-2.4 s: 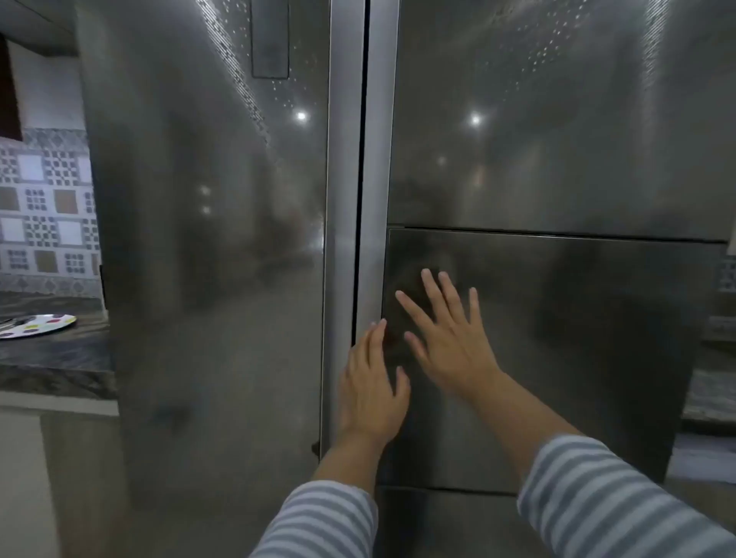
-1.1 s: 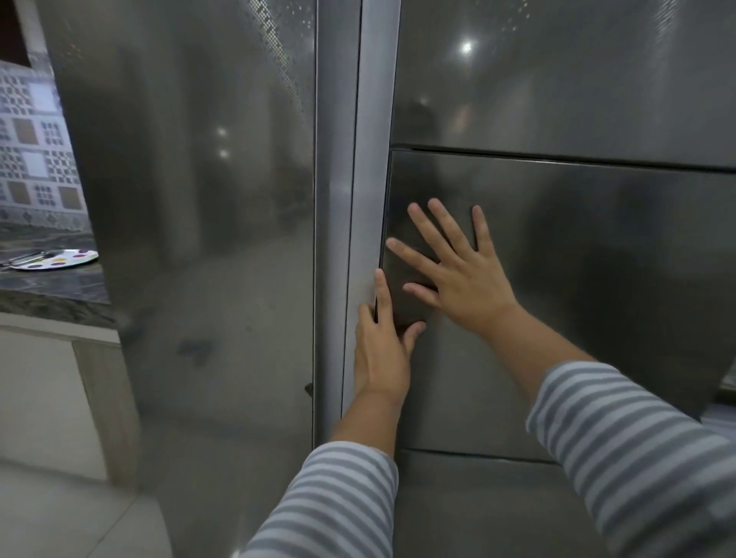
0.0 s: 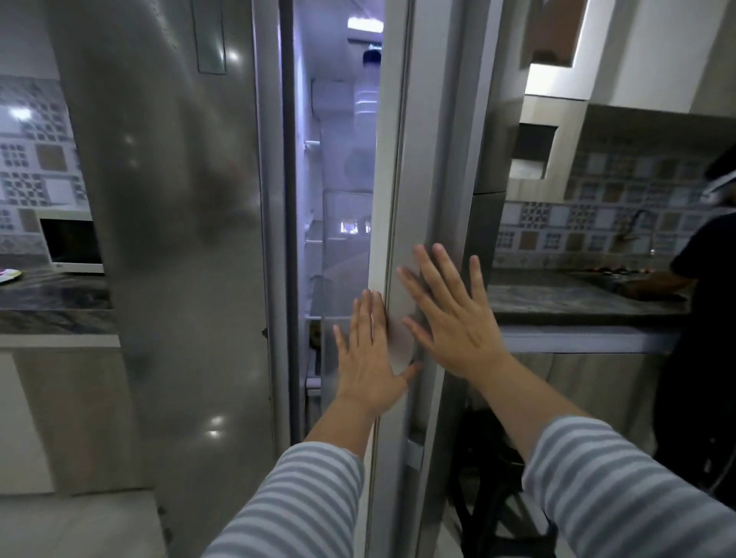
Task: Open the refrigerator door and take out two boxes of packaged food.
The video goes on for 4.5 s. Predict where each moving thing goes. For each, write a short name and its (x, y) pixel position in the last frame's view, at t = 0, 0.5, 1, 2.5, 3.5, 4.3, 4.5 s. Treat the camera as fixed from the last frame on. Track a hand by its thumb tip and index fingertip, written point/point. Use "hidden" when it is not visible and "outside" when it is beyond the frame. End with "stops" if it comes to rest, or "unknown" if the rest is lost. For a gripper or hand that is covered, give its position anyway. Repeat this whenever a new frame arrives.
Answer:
stainless steel refrigerator door: (443, 288) (526, 303) (530, 329) (469, 275) stops
clear plastic food box: hidden (350, 227) (350, 227) (350, 227) (348, 223) (338, 271) (325, 305)
clear plastic food box with sandwich: hidden (374, 227) (374, 227) (374, 227) (371, 226) (376, 274) (364, 305)
triangular bread sandwich: hidden (350, 226) (350, 226) (350, 226) (347, 222) (338, 268) (324, 300)
left hand: (426, 355)/(371, 293) (555, 391)/(487, 312) (403, 386)/(389, 333) (355, 246)/(356, 237) (357, 230)/(344, 211) (355, 278)/(334, 252) (342, 311)/(319, 282)
right hand: (407, 314)/(406, 263) (545, 340)/(547, 284) (482, 361)/(471, 333) (380, 249)/(381, 245) (364, 229)/(373, 213) (364, 278)/(379, 256) (352, 306)/(365, 281)

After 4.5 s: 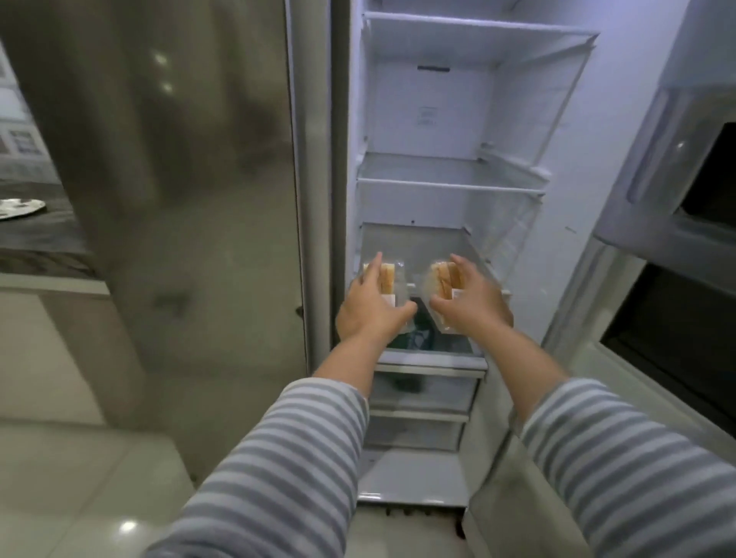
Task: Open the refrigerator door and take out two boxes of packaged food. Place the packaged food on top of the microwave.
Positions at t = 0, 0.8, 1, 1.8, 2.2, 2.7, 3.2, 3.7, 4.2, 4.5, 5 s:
clear plastic food box: (386, 290) outside outside outside outside (51, 124) (98, 116) (104, 113) (74, 113) stops
clear plastic food box with sandwich: (446, 290) outside outside outside (23, 200) (85, 128) (119, 117) (122, 115) (87, 114) stops
triangular bread sandwich: (385, 282) outside outside outside outside (50, 121) (96, 113) (104, 111) (73, 112) stops
left hand: (413, 301)/(377, 251) outside outside outside outside (63, 130)/(46, 107) (105, 121)/(96, 101) (112, 116)/(105, 101) (66, 157)/(71, 156) (44, 198)/(55, 200) outside/(3, 267)
right hand: (428, 292)/(451, 252) outside/(15, 372) outside outside (15, 206)/(40, 184) (82, 134)/(95, 114) (118, 120)/(130, 104) (119, 115)/(137, 99) (84, 156)/(90, 160) (65, 198)/(60, 201) outside

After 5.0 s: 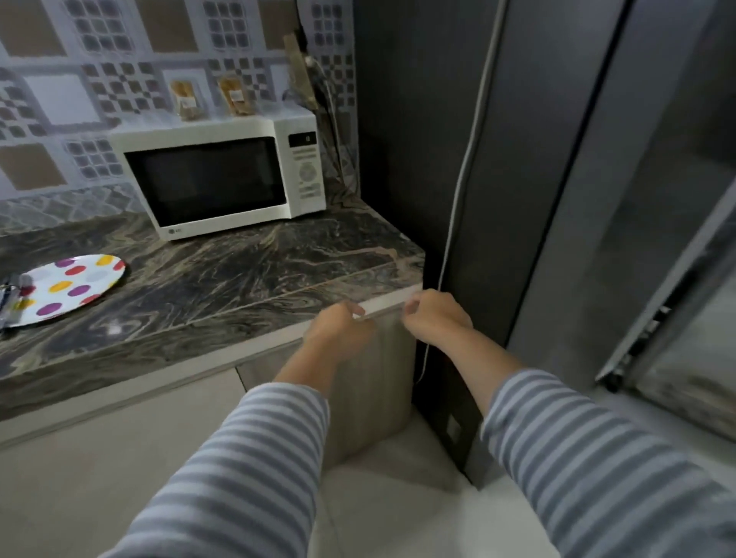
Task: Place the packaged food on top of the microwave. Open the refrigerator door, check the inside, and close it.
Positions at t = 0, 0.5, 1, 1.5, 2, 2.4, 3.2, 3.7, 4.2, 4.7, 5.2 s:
left hand: (373, 322)/(365, 316) (655, 350)/(629, 333) outside outside outside outside outside outside outside outside outside
right hand: (410, 312)/(401, 320) (716, 368)/(696, 371) outside outside outside outside outside outside outside outside outside

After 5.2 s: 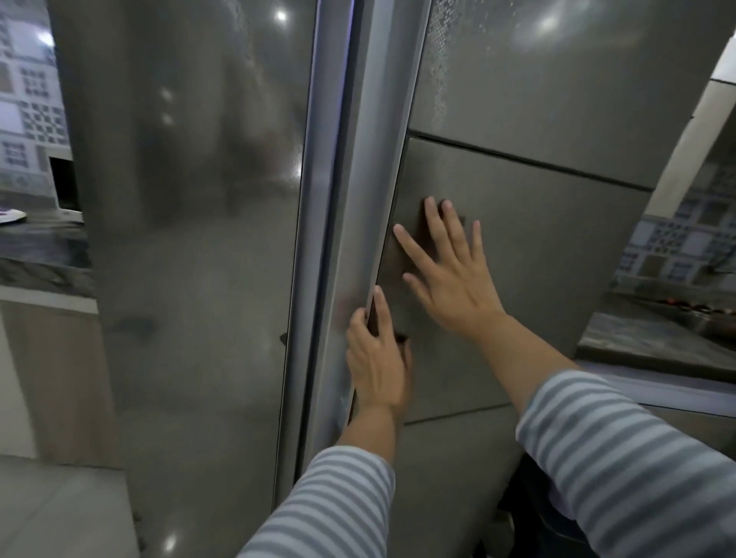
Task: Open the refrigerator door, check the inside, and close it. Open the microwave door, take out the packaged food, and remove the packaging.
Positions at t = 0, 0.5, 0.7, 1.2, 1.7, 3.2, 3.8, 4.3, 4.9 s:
stainless steel refrigerator door: (500, 265) (460, 253) (457, 251) (467, 269) (467, 269) hidden hidden hidden hidden
white microwave door with dark window: (66, 184) (66, 184) (66, 184) (66, 184) (66, 184) (66, 184) (66, 184) (66, 184) (90, 184)
left hand: (406, 345)/(370, 284) (377, 300)/(344, 252) (376, 297)/(342, 250) (337, 337)/(335, 301) (91, 434)/(101, 399) (4, 214)/(13, 209) (113, 173)/(120, 157) (151, 181)/(143, 157) (141, 181)/(134, 158)
right hand: (409, 272)/(401, 224) (371, 257)/(367, 217) (370, 256)/(367, 217) (360, 290)/(357, 275) (141, 403)/(136, 397) (14, 210)/(14, 212) (130, 168)/(135, 160) (155, 168)/(162, 160) (154, 168)/(162, 161)

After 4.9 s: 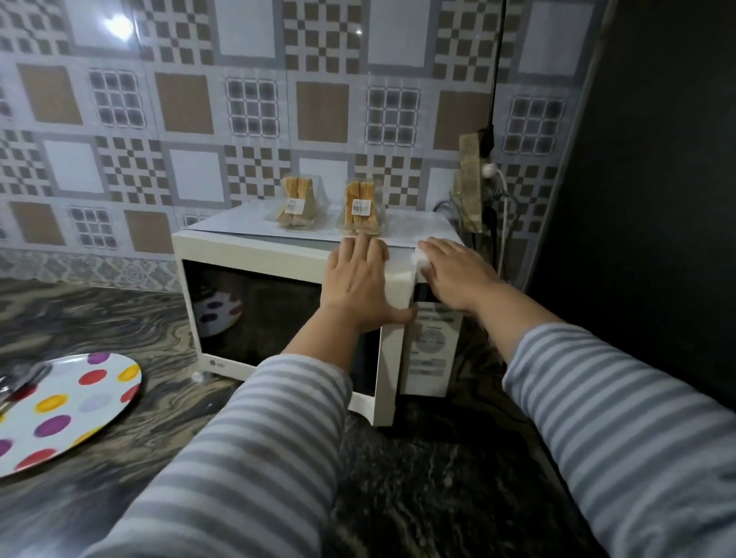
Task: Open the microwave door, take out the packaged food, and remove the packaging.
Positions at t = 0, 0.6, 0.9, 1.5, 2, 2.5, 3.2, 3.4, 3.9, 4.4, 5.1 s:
white microwave door with dark window: (285, 322) (279, 337) (247, 359) (174, 393) (90, 379) stops
clear plastic food box: (297, 202) (297, 202) (297, 202) (297, 202) (297, 202) (297, 202) (305, 194) (301, 199) (282, 214) (270, 393) (291, 473)
clear plastic food box with sandwich: (362, 206) (362, 206) (362, 206) (362, 206) (362, 206) (362, 206) (358, 207) (359, 209) (365, 225) (373, 414) (386, 486)
triangular bread sandwich: (297, 200) (297, 200) (297, 200) (297, 200) (297, 200) (297, 200) (300, 195) (301, 194) (282, 208) (262, 394) (286, 473)
left hand: (419, 309)/(385, 248) (373, 368)/(319, 256) (307, 412)/(256, 280) outside/(24, 320) outside (225, 237)/(228, 203) (323, 202)/(309, 167) (314, 199)/(307, 169) (303, 227)/(288, 176) (297, 410)/(277, 351) (321, 469)/(298, 426)
right hand: (424, 263)/(422, 238) (363, 300)/(368, 265) (273, 344)/(301, 294) outside outside/(11, 316) (261, 259)/(290, 238) (335, 193)/(362, 170) (338, 200)/(359, 179) (340, 219)/(365, 185) (347, 402)/(376, 354) (372, 479)/(388, 415)

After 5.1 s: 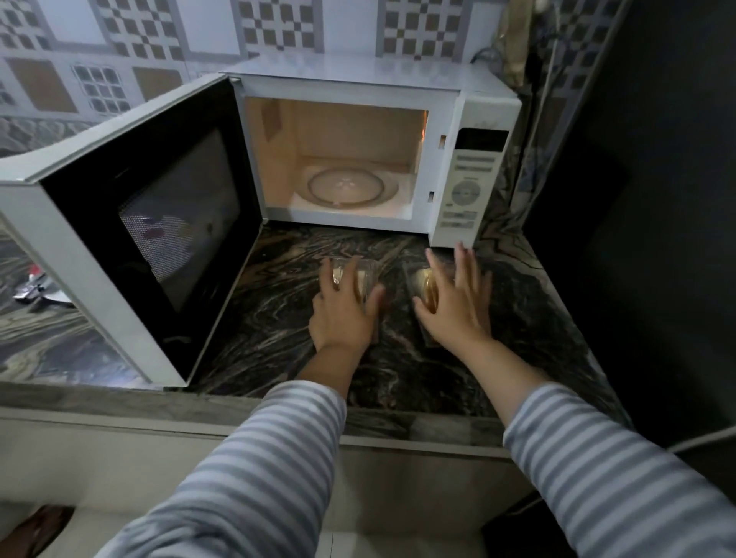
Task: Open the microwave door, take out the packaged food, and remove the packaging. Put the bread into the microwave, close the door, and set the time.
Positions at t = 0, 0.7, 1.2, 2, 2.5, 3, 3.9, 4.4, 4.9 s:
clear plastic food box: (352, 290) (349, 301) (340, 302) (331, 280) (322, 274) (316, 277) (326, 270) stops
triangular bread sandwich: (351, 285) (340, 302) (340, 302) (328, 298) (336, 285) (385, 291) (331, 174) (319, 170) (319, 166)
left hand: (377, 285)/(354, 256) (350, 339)/(328, 291) (352, 340)/(310, 281) (327, 233)/(331, 222) (324, 240)/(330, 231) (314, 307)/(320, 292) (291, 265)/(284, 247) (288, 263)/(281, 241) (286, 237)/(293, 230)
right hand: (417, 295)/(431, 248) (360, 335)/(354, 336) (365, 324)/(356, 326) (314, 289)/(341, 280) (326, 266)/(346, 275) (377, 274)/(399, 281) (323, 163)/(335, 170) (305, 165)/(326, 170) (357, 208)/(360, 211)

